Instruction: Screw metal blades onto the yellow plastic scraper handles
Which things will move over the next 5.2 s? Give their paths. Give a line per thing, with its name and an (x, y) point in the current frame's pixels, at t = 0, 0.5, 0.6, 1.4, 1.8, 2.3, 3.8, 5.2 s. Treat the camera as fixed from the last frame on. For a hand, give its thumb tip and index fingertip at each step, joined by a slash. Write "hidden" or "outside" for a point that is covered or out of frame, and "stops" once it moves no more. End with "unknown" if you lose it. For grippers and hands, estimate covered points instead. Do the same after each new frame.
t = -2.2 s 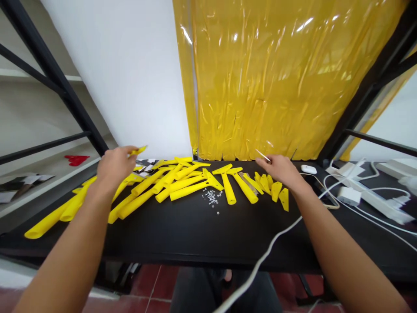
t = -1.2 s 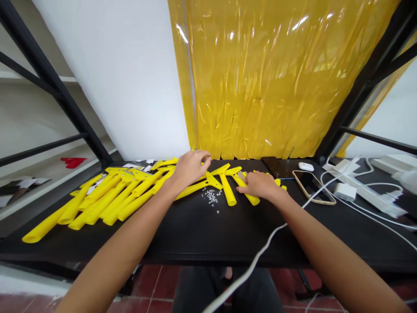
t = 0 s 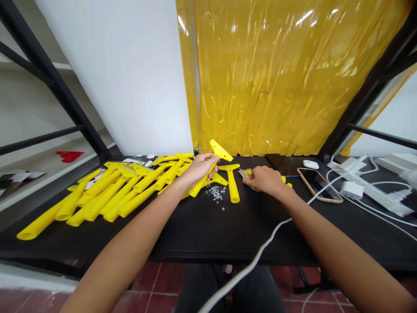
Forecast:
small screwdriver: hidden hidden hidden (248, 165) (249, 157) (239, 162) (240, 167) (247, 159)
yellow scraper handle: (207, 173) (205, 177) (206, 178) (205, 181) (205, 181) (206, 184) (207, 180) (201, 183)
metal blade: (244, 175) (247, 177) (247, 177) (241, 166) (244, 158) (231, 164) (227, 168) (222, 173)
left hand: (220, 157)/(218, 164) (223, 162)/(219, 169) (224, 163)/(220, 170) (224, 172)/(220, 174) (226, 174)/(221, 175) (231, 166)/(224, 176) (228, 167)/(216, 179) (224, 171)/(211, 183)
right hand: (244, 181)/(252, 179) (248, 183)/(255, 180) (248, 183)/(255, 181) (239, 168)/(244, 172) (244, 161)/(245, 163) (231, 167)/(235, 169) (229, 169)/(229, 173) (240, 165)/(241, 165)

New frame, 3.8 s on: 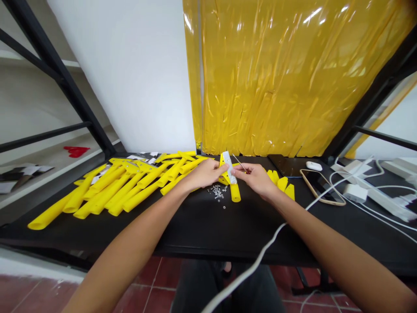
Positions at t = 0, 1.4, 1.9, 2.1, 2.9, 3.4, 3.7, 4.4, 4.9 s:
small screwdriver: (242, 166) (250, 159) (238, 170) (236, 172) (238, 168) (229, 187) (228, 191) (239, 172) (231, 171)
yellow scraper handle: (208, 178) (203, 181) (207, 182) (207, 183) (204, 180) (197, 182) (196, 182) (208, 186) (209, 188)
metal blade: (229, 167) (224, 172) (225, 166) (229, 171) (227, 168) (218, 166) (218, 167) (232, 182) (233, 185)
yellow clamp plate: hidden (242, 164) (228, 174) (226, 174) (222, 169) (214, 167) (214, 167) (227, 182) (228, 184)
left hand: (230, 167)/(218, 178) (225, 170)/(213, 181) (223, 172)/(214, 184) (225, 174)/(216, 185) (224, 173)/(216, 179) (214, 170)/(206, 176) (214, 171)/(206, 175) (227, 182)/(216, 189) (227, 182)/(219, 190)
right hand: (231, 168)/(231, 172) (243, 164)/(243, 164) (228, 175)/(226, 173) (226, 176)/(226, 174) (225, 174)/(227, 177) (228, 189)/(226, 189) (226, 191)/(226, 194) (230, 172)/(229, 174) (229, 174)/(229, 175)

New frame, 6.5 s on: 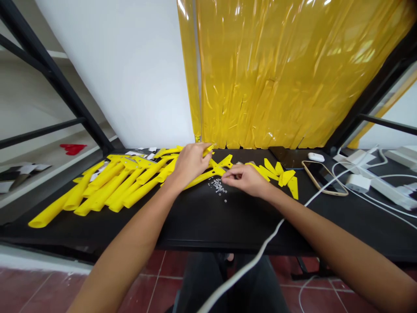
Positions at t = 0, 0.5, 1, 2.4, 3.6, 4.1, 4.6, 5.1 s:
small screwdriver: (230, 177) (217, 191) (215, 194) (237, 160) (231, 155) (230, 158) (236, 160) (240, 154)
yellow scraper handle: (197, 160) (196, 164) (191, 173) (205, 182) (200, 178) (199, 179) (198, 173) (199, 174)
metal blade: (210, 148) (215, 145) (211, 143) (221, 150) (213, 145) (215, 147) (214, 144) (213, 144)
yellow clamp plate: (207, 150) (212, 149) (209, 147) (219, 155) (212, 150) (213, 151) (212, 149) (211, 149)
left hand: (210, 153)/(212, 151) (218, 158)/(210, 163) (217, 155)/(213, 162) (232, 164)/(228, 172) (222, 155)/(216, 162) (223, 157)/(217, 164) (217, 156)/(212, 163) (217, 155)/(213, 160)
right hand: (222, 180)/(222, 181) (218, 192)/(215, 195) (218, 190)/(215, 192) (232, 162)/(230, 162) (238, 161)/(230, 157) (236, 163)/(228, 160) (238, 160)/(237, 150) (241, 155)/(242, 150)

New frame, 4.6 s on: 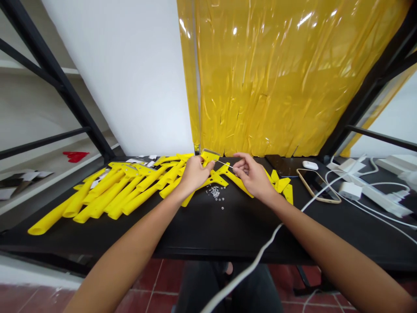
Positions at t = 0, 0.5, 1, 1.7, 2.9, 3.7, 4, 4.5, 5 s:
small screwdriver: (233, 168) (236, 163) (232, 166) (234, 168) (232, 176) (231, 172) (228, 172) (227, 185) (227, 188)
yellow scraper handle: (197, 181) (197, 181) (196, 180) (197, 181) (195, 193) (198, 184) (197, 185) (190, 179) (190, 182)
metal blade: (212, 153) (211, 153) (209, 152) (212, 154) (209, 165) (215, 159) (212, 160) (202, 154) (207, 158)
yellow clamp plate: (210, 157) (210, 157) (208, 156) (210, 159) (208, 169) (213, 163) (210, 164) (201, 158) (206, 162)
left hand: (215, 164)/(210, 171) (214, 163)/(211, 168) (213, 162)/(206, 170) (215, 164)/(208, 173) (215, 175)/(211, 183) (219, 170)/(211, 178) (215, 171)/(207, 180) (209, 163)/(206, 167) (210, 165)/(207, 171)
right hand: (235, 168)/(233, 158) (237, 163)/(238, 158) (235, 167)/(236, 172) (237, 165)/(240, 173) (234, 175)/(239, 180) (232, 174)/(231, 177) (231, 170)/(228, 179) (228, 185)/(228, 188) (227, 189)/(226, 191)

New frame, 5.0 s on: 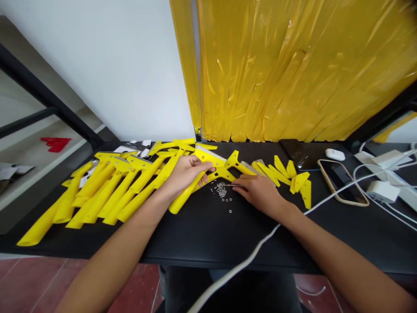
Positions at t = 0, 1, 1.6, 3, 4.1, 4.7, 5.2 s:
small screwdriver: (234, 185) (233, 186) (245, 170) (251, 158) (228, 187) (230, 184) (242, 172)
yellow scraper handle: (190, 185) (194, 181) (207, 180) (206, 179) (199, 185) (197, 184) (203, 194)
metal blade: (211, 153) (210, 145) (234, 157) (234, 160) (224, 152) (223, 152) (231, 161)
yellow clamp plate: (210, 158) (208, 152) (229, 163) (229, 163) (222, 157) (221, 157) (227, 167)
left hand: (215, 164)/(210, 169) (205, 159)/(212, 161) (220, 177)/(230, 166) (214, 175)/(231, 167) (215, 164)/(213, 155) (214, 164)/(212, 157) (225, 175)/(224, 168)
right hand: (234, 187)/(232, 188) (236, 189)/(235, 192) (238, 176)/(237, 178) (244, 165)/(243, 167) (225, 190)/(222, 189) (228, 188)/(227, 191) (238, 177)/(233, 175)

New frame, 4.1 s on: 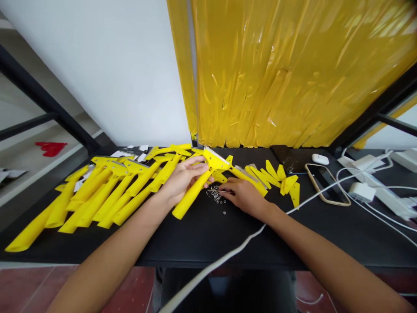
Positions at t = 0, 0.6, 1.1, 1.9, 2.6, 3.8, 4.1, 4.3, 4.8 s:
small screwdriver: (223, 190) (225, 188) (235, 174) (240, 172) (233, 171) stops
yellow scraper handle: (195, 188) (194, 187) (199, 196) (203, 202) (198, 191) (196, 193) (197, 192) (199, 193) (200, 189)
metal blade: (219, 156) (218, 156) (225, 165) (229, 168) (218, 160) (217, 160) (216, 159) (218, 157) (217, 155)
yellow clamp plate: (217, 162) (216, 162) (222, 170) (225, 174) (216, 165) (214, 165) (214, 165) (216, 162) (214, 159)
left hand: (211, 168)/(208, 160) (209, 168)/(208, 162) (220, 178)/(219, 171) (228, 185)/(224, 181) (212, 171)/(208, 164) stops
right hand: (220, 193)/(218, 193) (223, 192)/(222, 194) (232, 179)/(227, 177) (229, 177)/(229, 177) (238, 175)/(227, 169) (239, 174)/(229, 170) (237, 174)/(237, 172) stops

